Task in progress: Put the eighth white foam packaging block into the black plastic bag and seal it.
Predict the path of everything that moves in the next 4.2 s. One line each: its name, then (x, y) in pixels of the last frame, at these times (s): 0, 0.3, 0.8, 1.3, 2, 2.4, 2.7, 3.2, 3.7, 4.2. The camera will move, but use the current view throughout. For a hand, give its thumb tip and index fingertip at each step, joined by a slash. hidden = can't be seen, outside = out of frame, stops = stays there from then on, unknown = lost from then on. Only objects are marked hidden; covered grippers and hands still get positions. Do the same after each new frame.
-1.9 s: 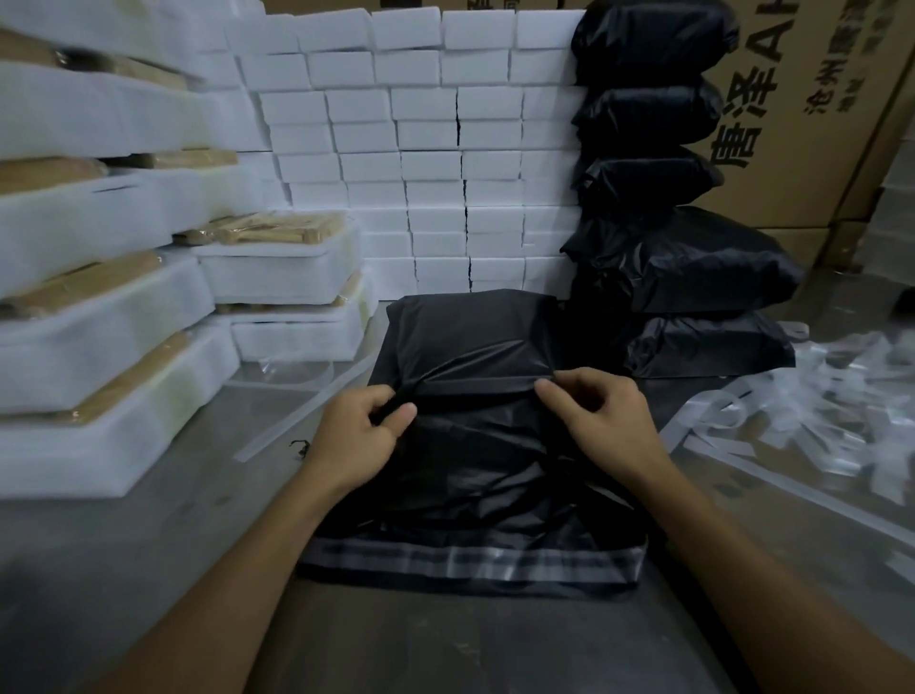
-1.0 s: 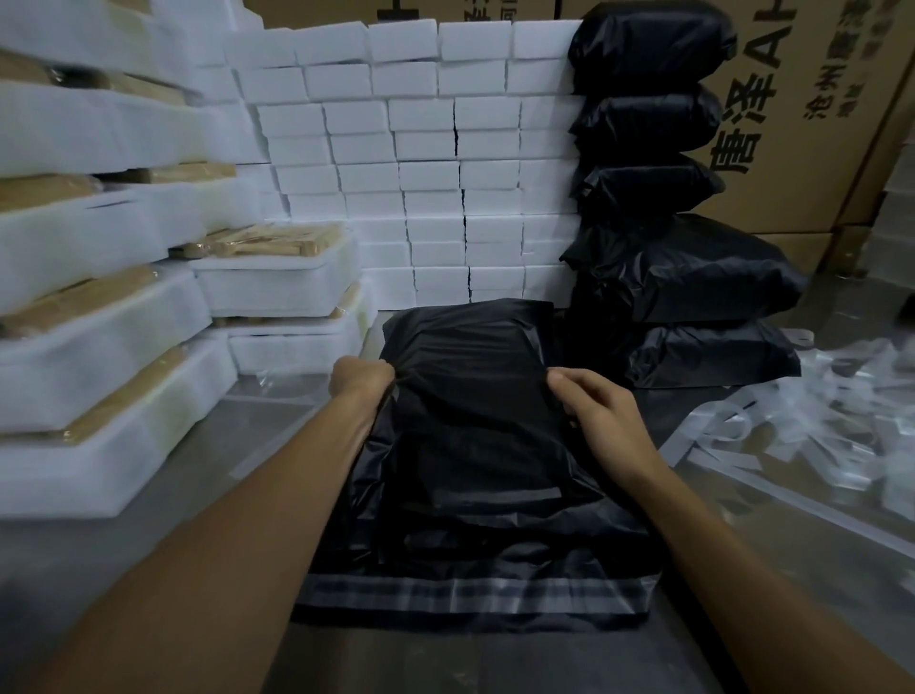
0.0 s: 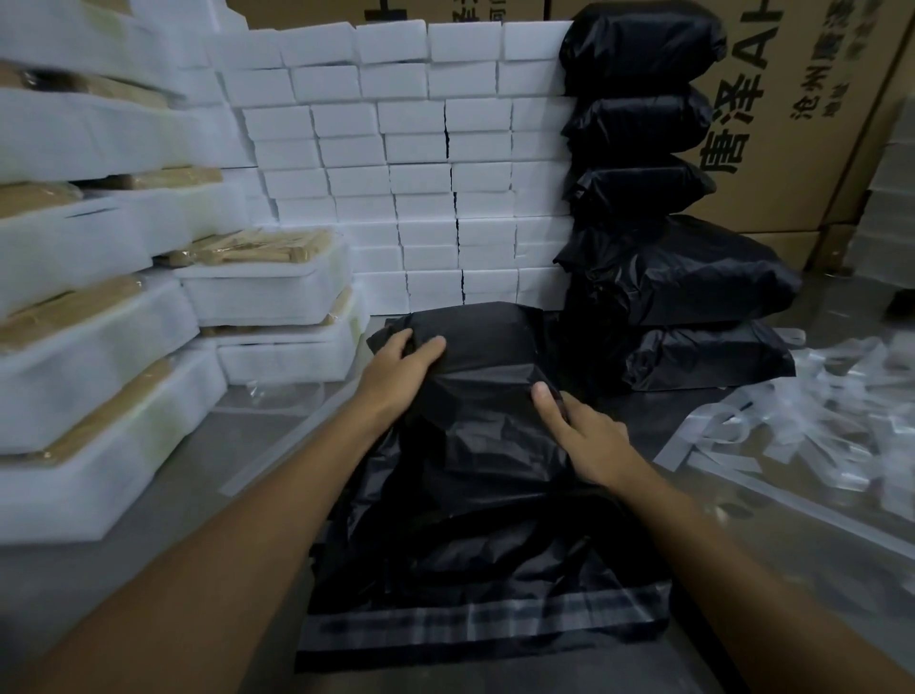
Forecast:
black plastic mailer bag: (483, 479) (491, 487) (485, 484) (487, 476) (488, 485) (490, 489) (490, 482) (485, 460) (485, 454) (463, 408)
translucent adhesive backing strip: (486, 620) (492, 624) (485, 638) (497, 642) (511, 647) (508, 645) (508, 642) (492, 607) (496, 599) (566, 470)
left hand: (440, 334)/(418, 329) (496, 372)/(442, 320) (518, 422)/(424, 315) (476, 321)/(451, 300) (477, 413)/(427, 333) (489, 442)/(414, 349) (473, 455)/(410, 369) (403, 453)/(398, 461) (374, 468)/(410, 444) (361, 399)/(361, 432)
right hand: (537, 386)/(530, 412) (525, 366)/(530, 390) (523, 358)/(528, 353) (469, 309)/(483, 285) (479, 315)/(489, 339) (505, 373)/(508, 364) (519, 418)/(521, 395) (534, 440)/(554, 442) (593, 476)/(546, 443) (552, 487)/(525, 426)

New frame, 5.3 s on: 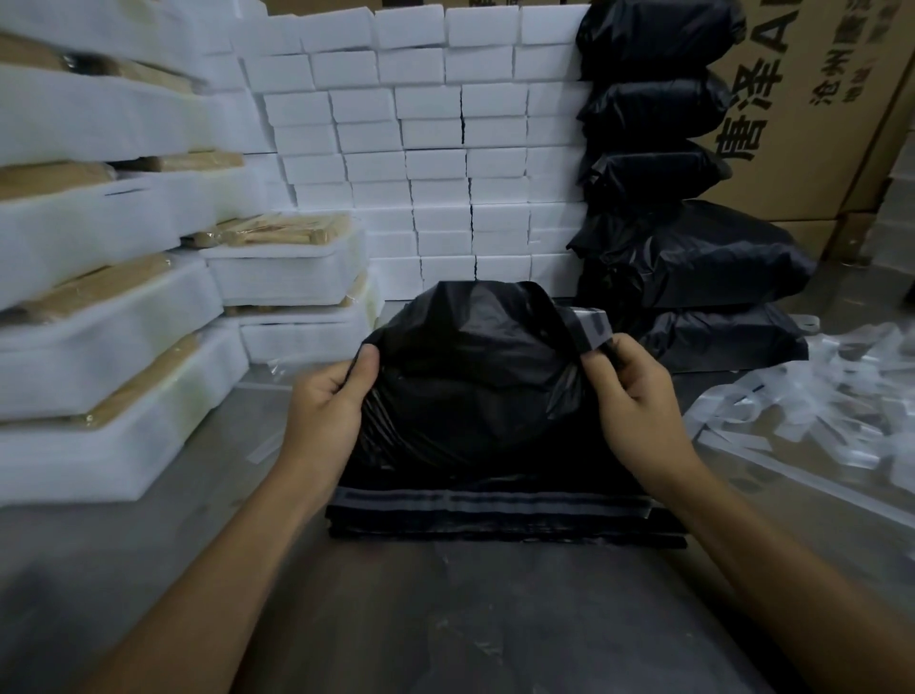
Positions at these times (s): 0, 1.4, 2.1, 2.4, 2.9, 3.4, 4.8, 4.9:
black plastic mailer bag: (479, 379) (495, 414) (488, 401) (488, 405) (485, 398) (467, 401) (472, 395) (479, 397)
translucent adhesive backing strip: (592, 328) hidden hidden hidden (479, 392) (437, 382) (545, 360) (574, 361)
left hand: (375, 342)/(396, 380) (385, 383)/(403, 371) (362, 357)/(358, 365) (327, 320)/(373, 364) (364, 419)/(381, 373) (345, 396)/(335, 376) (335, 404)/(357, 361) (332, 404)/(355, 359)
right hand: (581, 343)/(570, 361) (591, 342)/(577, 351) (633, 320)/(608, 345) (616, 328)/(599, 339) (610, 380)/(607, 369) (471, 389)/(463, 377) (580, 358)/(559, 317) (614, 347)/(603, 319)

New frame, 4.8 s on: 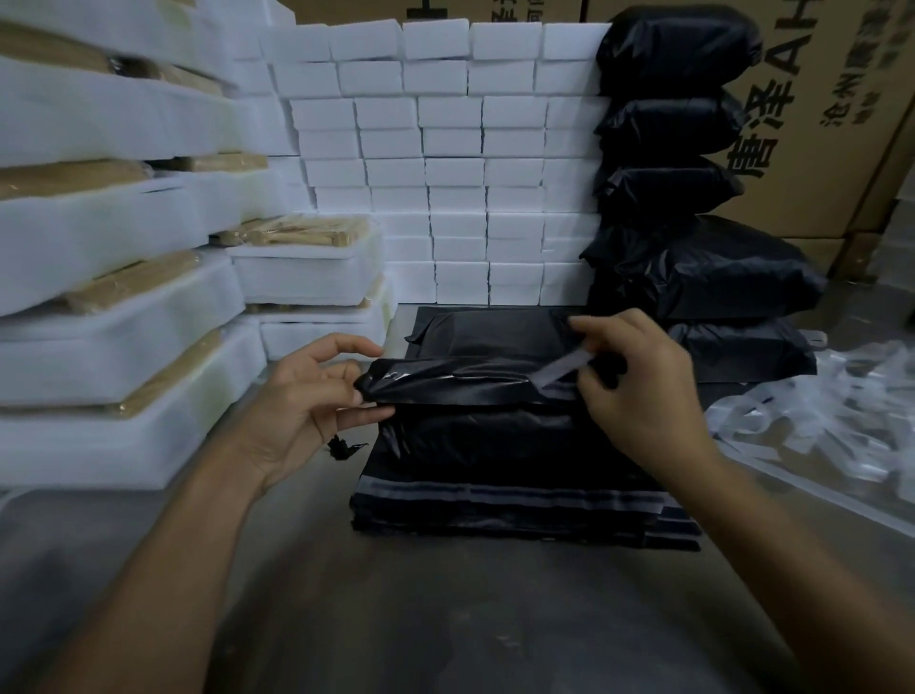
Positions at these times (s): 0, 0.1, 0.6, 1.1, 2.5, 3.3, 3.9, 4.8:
black plastic mailer bag: (493, 398) (499, 400) (506, 400) (507, 395) (549, 394) (510, 392) (509, 400) (519, 401)
translucent adhesive backing strip: (563, 366) (594, 368) (676, 355) hidden hidden hidden hidden hidden
left hand: (361, 402)/(383, 361) (358, 401)/(381, 359) (356, 403)/(381, 362) (349, 398)/(375, 357) (465, 562)/(498, 386) (388, 328)/(417, 339) (377, 321)/(400, 329) (418, 375)/(392, 418)
right hand: (598, 365)/(579, 324) (631, 355)/(621, 328) (716, 371)/(701, 348) (732, 388)/(751, 345) (696, 320)/(686, 330) (640, 327)/(628, 336) (632, 332)/(622, 360) (643, 373)/(652, 381)

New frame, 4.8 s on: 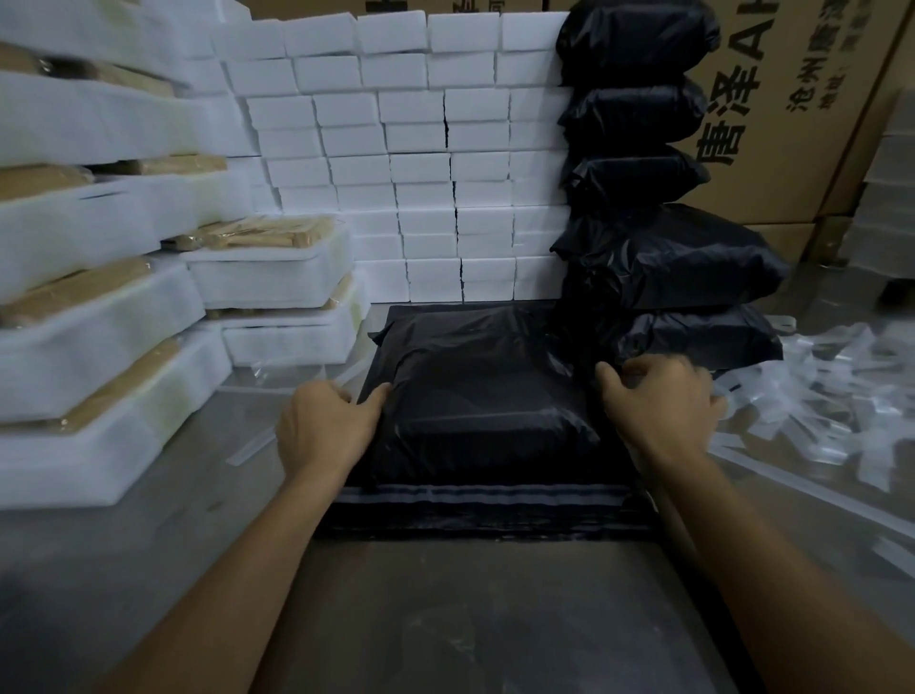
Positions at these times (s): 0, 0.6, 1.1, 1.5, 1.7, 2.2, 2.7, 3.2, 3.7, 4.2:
black plastic mailer bag: (483, 398) (471, 397) (465, 393) (464, 390) (472, 390) (472, 390) (482, 352) (499, 344) (593, 200) (705, 184)
left hand: (380, 376)/(352, 421) (465, 377)/(461, 346) (456, 370)/(448, 326) (455, 369)/(401, 352) (455, 372)/(414, 372) (450, 379)/(435, 395) (447, 360)/(441, 353) (461, 367)/(452, 350) (436, 402)/(437, 397) (434, 404)/(436, 403)
right hand: (607, 365)/(618, 373) (471, 374)/(471, 346) (465, 366)/(468, 329) (477, 366)/(531, 340) (496, 371)/(527, 366) (500, 381)/(520, 414) (537, 345)/(528, 347) (515, 348)/(517, 367) (633, 211)/(604, 225) (729, 168)/(736, 209)

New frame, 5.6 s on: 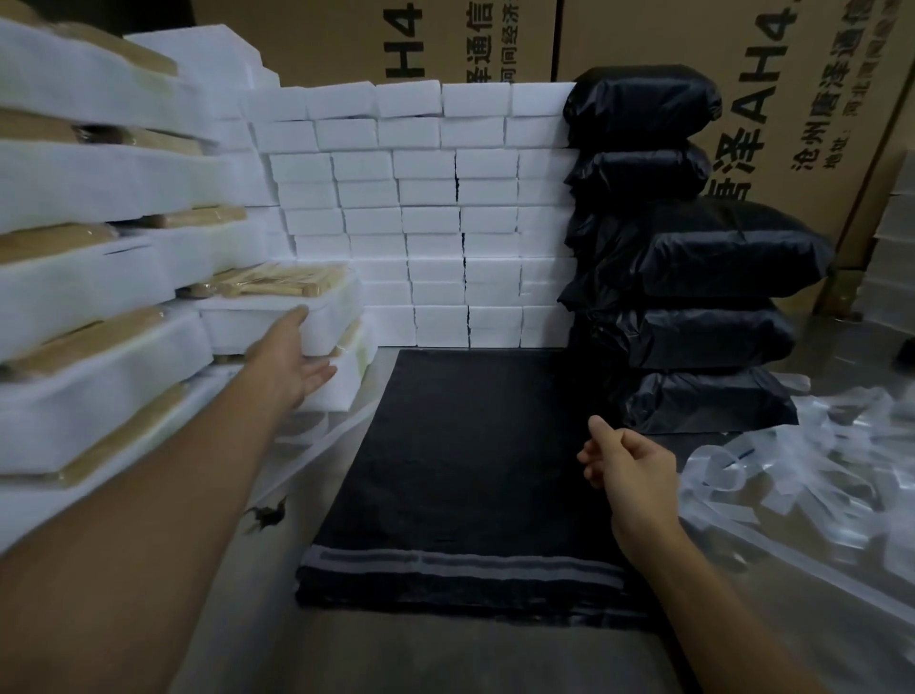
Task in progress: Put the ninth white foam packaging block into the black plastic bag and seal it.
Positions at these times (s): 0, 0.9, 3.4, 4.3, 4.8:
black plastic mailer bag: (479, 458) (479, 458) (455, 399) (435, 400) (464, 387)
white foam block with wooden frame: (279, 308) (406, 377) (539, 596) (547, 514) (548, 516)
left hand: (311, 303)/(294, 336) (441, 418)/(436, 415) (440, 432)/(453, 391) (404, 470)/(452, 364) (441, 414)/(479, 395)
right hand: (595, 417)/(589, 457) (525, 400)/(541, 390) (634, 518)/(556, 512) (569, 453)/(567, 411) (560, 456)/(563, 410)

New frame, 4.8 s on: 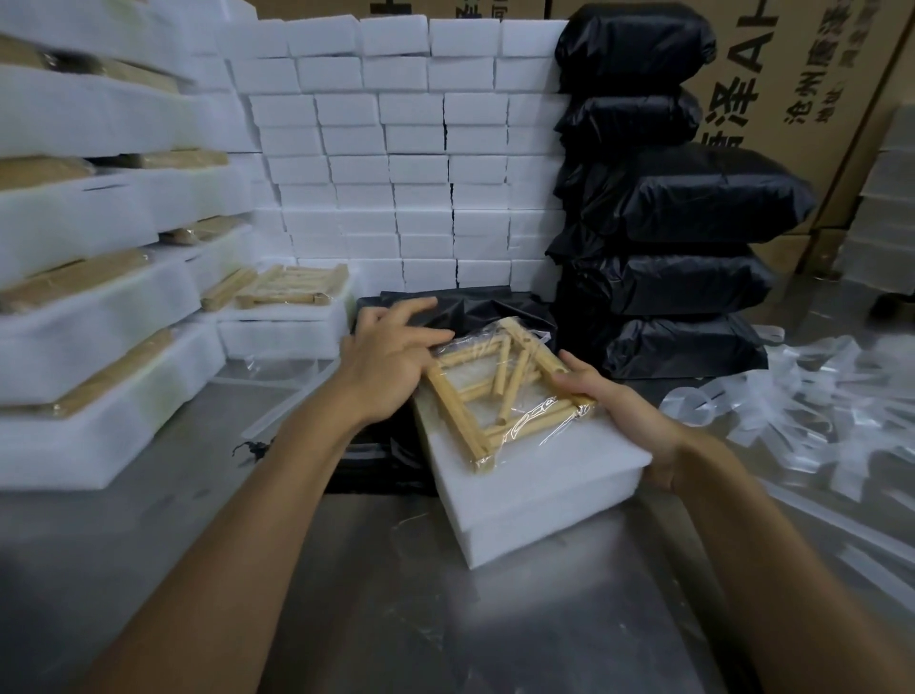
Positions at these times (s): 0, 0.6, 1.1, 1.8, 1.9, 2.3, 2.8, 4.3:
black plastic mailer bag: (450, 329) (434, 347) (446, 341) (437, 353) (442, 350) (444, 350) (447, 354) (443, 373)
white foam block with wooden frame: (526, 436) (525, 439) (504, 416) (471, 417) (470, 418) (469, 419) (451, 392) hidden
left hand: (427, 351)/(465, 335) (469, 325)/(539, 291) (383, 384)/(387, 374) (398, 503)/(412, 407) (414, 507)/(412, 402) (429, 482)/(411, 401) (416, 407)/(367, 431) (458, 403)/(460, 374)
right hand: (540, 387)/(545, 352) (549, 386)/(528, 394) (530, 360)/(524, 382) (529, 373)/(537, 409) (535, 368)/(564, 411) (516, 437)/(521, 366) (489, 426)/(521, 424) (539, 396)/(500, 368)

